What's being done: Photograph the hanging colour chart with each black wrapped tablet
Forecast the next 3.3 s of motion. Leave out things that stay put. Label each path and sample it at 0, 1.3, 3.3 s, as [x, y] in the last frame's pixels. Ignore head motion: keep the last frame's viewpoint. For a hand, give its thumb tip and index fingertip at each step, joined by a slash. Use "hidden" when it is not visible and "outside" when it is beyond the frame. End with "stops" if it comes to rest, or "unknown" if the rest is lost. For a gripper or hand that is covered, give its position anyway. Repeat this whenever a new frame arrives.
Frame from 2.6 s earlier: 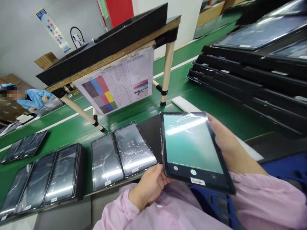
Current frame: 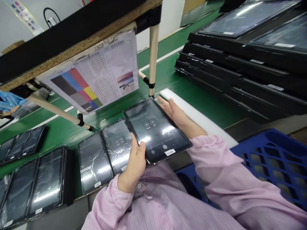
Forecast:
black wrapped tablet: [118, 144] [118, 144] [107, 152]
black wrapped tablet: [156, 130] [145, 128] [116, 133]
black tablet tray: [122, 147] [122, 147] [111, 153]
left hand: [140, 139]/[133, 131] [91, 163]/[91, 158] [88, 171]/[84, 161]
right hand: [168, 97]/[155, 98] [141, 142]/[137, 137] [95, 138]/[97, 132]

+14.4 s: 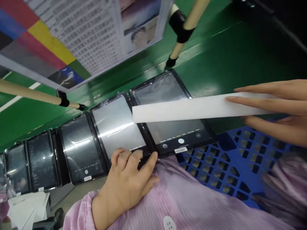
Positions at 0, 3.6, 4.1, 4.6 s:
white foam strip: [201, 108] hidden hidden [142, 115]
left hand: [155, 172]/[154, 154] [90, 184]/[95, 171] [91, 186]/[95, 174] [93, 185]/[94, 172]

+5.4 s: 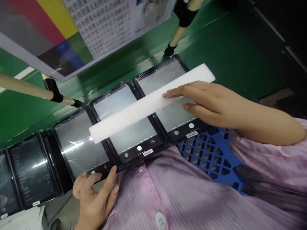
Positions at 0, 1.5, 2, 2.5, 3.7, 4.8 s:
white foam strip: [153, 103] hidden hidden [157, 99] [211, 78] [211, 78]
black wrapped tablet: [82, 147] [82, 147] [82, 147] [82, 147] [77, 151] [36, 157]
left hand: [111, 178]/[113, 169] [100, 189]/[101, 176] [106, 187]/[102, 173] [107, 185]/[104, 171] [62, 169]/[67, 166] outside

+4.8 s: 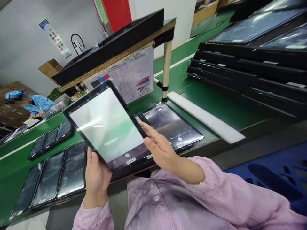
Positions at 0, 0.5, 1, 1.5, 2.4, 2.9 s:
black wrapped tablet: [106, 127] [122, 113] [121, 114] [120, 136] [109, 157] [107, 157]
black wrapped tablet: [139, 153] [139, 153] [139, 153] [140, 146] [140, 139] [136, 137]
left hand: [93, 150]/[93, 140] [143, 147]/[101, 134] [143, 148]/[100, 136] [98, 152]/[94, 141] [90, 160]/[91, 154] [127, 177]/[139, 175]
right hand: [142, 138]/[134, 123] [157, 120]/[145, 122] [156, 121]/[144, 124] [138, 131]/[131, 106] [132, 114]/[136, 116] [128, 105]/[135, 111]

